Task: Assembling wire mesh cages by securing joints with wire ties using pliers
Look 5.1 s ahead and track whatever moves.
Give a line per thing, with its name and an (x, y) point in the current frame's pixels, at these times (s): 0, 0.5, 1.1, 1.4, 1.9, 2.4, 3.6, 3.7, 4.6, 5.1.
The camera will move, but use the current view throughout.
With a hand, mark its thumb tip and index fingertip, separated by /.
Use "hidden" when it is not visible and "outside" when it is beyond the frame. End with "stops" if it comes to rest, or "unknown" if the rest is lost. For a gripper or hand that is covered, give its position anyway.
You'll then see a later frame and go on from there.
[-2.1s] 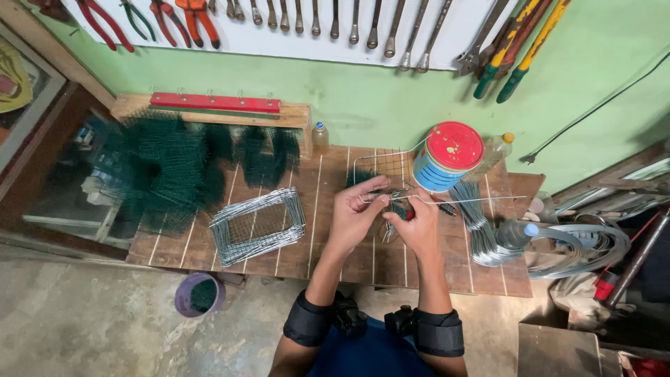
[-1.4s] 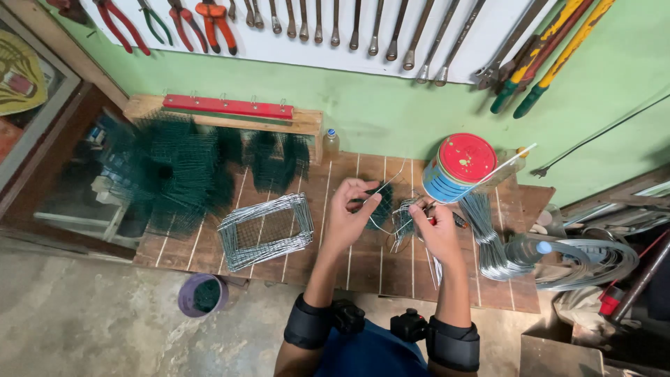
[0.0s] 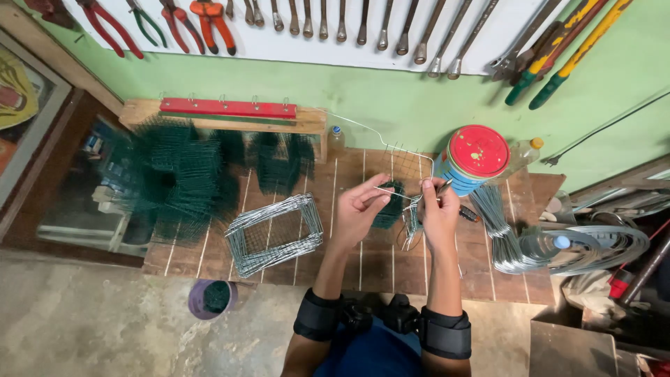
small mesh panel on a bent wire frame: (406, 173) (397, 176) (390, 174) (379, 187) (366, 171) (369, 173) (378, 174) (378, 174) (383, 182) (388, 181)
small red-handled pliers: (441, 192) (431, 200) (428, 196) (424, 198) (378, 205) (372, 212) (392, 213) stops
left hand: (386, 199)/(384, 175) (383, 194)/(369, 174) (363, 195)/(364, 178) (367, 215)/(372, 203) (360, 199)/(358, 178) (363, 202)/(360, 182) (364, 203)/(362, 181) (365, 203)/(362, 182) (367, 210)/(370, 189) (372, 211)/(373, 189)
right hand: (427, 183)/(423, 185) (419, 188)/(415, 187) (414, 184)/(410, 185) (408, 190)/(403, 194) (378, 211)/(378, 222) (376, 211)/(375, 228) (378, 211)/(381, 202) (378, 212)/(380, 203) (379, 216)/(381, 204) (381, 216)/(385, 208)

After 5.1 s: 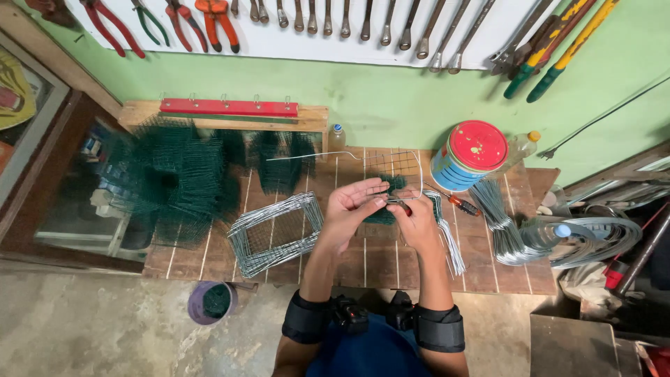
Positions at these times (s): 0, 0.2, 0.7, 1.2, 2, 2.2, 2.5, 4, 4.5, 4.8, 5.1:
small mesh panel on a bent wire frame: (395, 172) (392, 172) (382, 171) (389, 173) (397, 186) (392, 184) (391, 180) (390, 184) stops
small red-handled pliers: (402, 205) (400, 207) (380, 203) (408, 191) (413, 193) (414, 193) (403, 209) (421, 212) (418, 214) stops
right hand: (388, 207)/(392, 199) (387, 204)/(388, 199) (381, 202)/(381, 212) (387, 208)/(398, 198) (392, 211)/(404, 195) (392, 211)/(403, 198) (390, 209)/(397, 204) (405, 203)/(405, 211) stops

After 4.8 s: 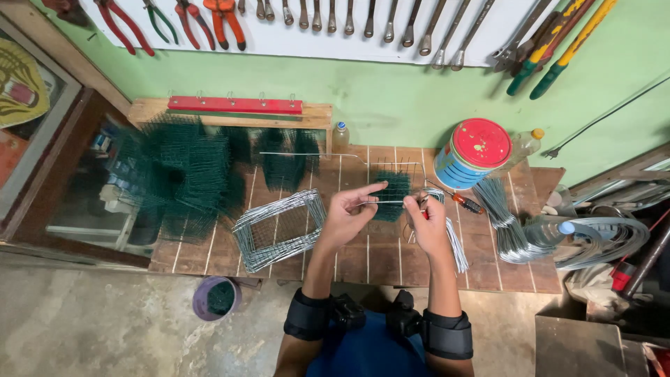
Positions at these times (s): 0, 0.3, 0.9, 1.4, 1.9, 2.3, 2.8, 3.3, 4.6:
small mesh panel on a bent wire frame: (392, 182) (391, 183) (389, 182) (391, 183) (386, 179) (387, 178) (394, 175) (417, 155) (383, 156)
small red-handled pliers: (424, 208) (421, 211) (421, 211) (425, 212) (418, 206) (417, 205) (426, 201) (451, 183) (417, 189)
left hand: (377, 206)/(384, 185) (375, 203)/(380, 183) (373, 201)/(382, 185) (386, 211)/(392, 189) (378, 203)/(381, 185) (378, 197)/(377, 182) (386, 192)/(389, 180) (397, 186)/(392, 159) (382, 176)/(384, 164)
right hand: (407, 200)/(410, 210) (404, 201)/(406, 211) (405, 201)/(406, 212) (413, 201)/(412, 213) (404, 197)/(405, 208) (403, 195)/(404, 206) (411, 192)/(411, 203) (438, 176)/(431, 186) (403, 181)/(407, 194)

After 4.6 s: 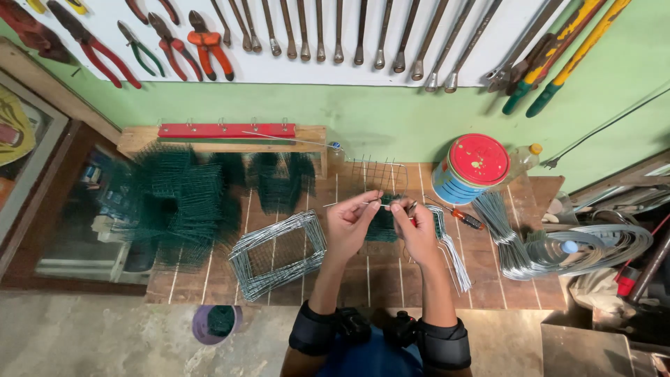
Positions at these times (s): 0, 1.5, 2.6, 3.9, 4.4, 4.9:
small mesh panel on a bent wire frame: (376, 183) (389, 198) (387, 214) (391, 234) (384, 223) (393, 204)
small red-handled pliers: (411, 216) (418, 233) (429, 238) (443, 229) (435, 231) (450, 235)
left hand: (375, 204)/(377, 191) (385, 218)/(387, 208) (396, 235)/(400, 228) (371, 233)/(373, 243) (361, 218)/(367, 208) (370, 224)/(331, 179)
right hand: (397, 207)/(402, 220) (398, 223)/(396, 218) (403, 236)/(411, 239) (425, 223)/(421, 213) (415, 229)/(417, 230) (427, 225)/(428, 228)

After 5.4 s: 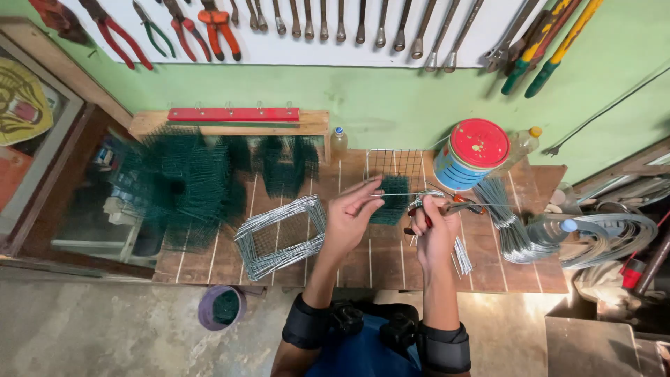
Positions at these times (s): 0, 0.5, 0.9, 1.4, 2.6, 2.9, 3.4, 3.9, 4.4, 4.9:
small mesh panel on a bent wire frame: (394, 173) (381, 176) (371, 166) (368, 163) (379, 159) (375, 161) (373, 160) (367, 159) stops
small red-handled pliers: (431, 215) (434, 216) (424, 203) (425, 199) (430, 202) (426, 201) (424, 199) stops
left hand: (379, 202)/(379, 179) (368, 192)/(367, 183) (356, 191)/(354, 174) (357, 188)/(356, 171) (368, 183)/(364, 161) (365, 181)/(360, 163) (366, 181)/(360, 163) (359, 181)/(355, 162) (378, 190)/(376, 166) (377, 190)/(375, 167)
right hand: (429, 198)/(424, 203) (418, 202)/(417, 207) (405, 192)/(405, 198) (405, 189)/(404, 192) (412, 192)/(410, 192) (407, 191)/(405, 191) stops

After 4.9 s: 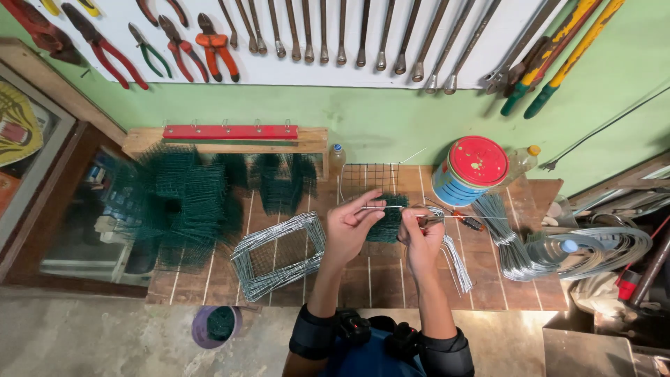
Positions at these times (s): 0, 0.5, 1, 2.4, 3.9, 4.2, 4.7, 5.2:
small mesh panel on a bent wire frame: (371, 184) (369, 184) (366, 184) (366, 185) (366, 197) (369, 193) (384, 197) (398, 195)
small red-handled pliers: (427, 221) (427, 222) (424, 223) (421, 219) (414, 235) (424, 236) (435, 242) (456, 247)
left hand: (381, 214)/(378, 191) (379, 216)/(378, 189) (378, 212)/(372, 190) (381, 215)/(370, 185) (376, 216)/(367, 199) (376, 215)/(375, 195) (391, 220)/(381, 190) (390, 216)/(383, 187)
right hand: (408, 213)/(406, 216) (407, 214)/(404, 215) (403, 215)/(400, 215) (401, 212)/(398, 215) (393, 227)/(391, 226) (404, 226)/(402, 224) (415, 230)/(412, 228) (442, 253)/(430, 229)

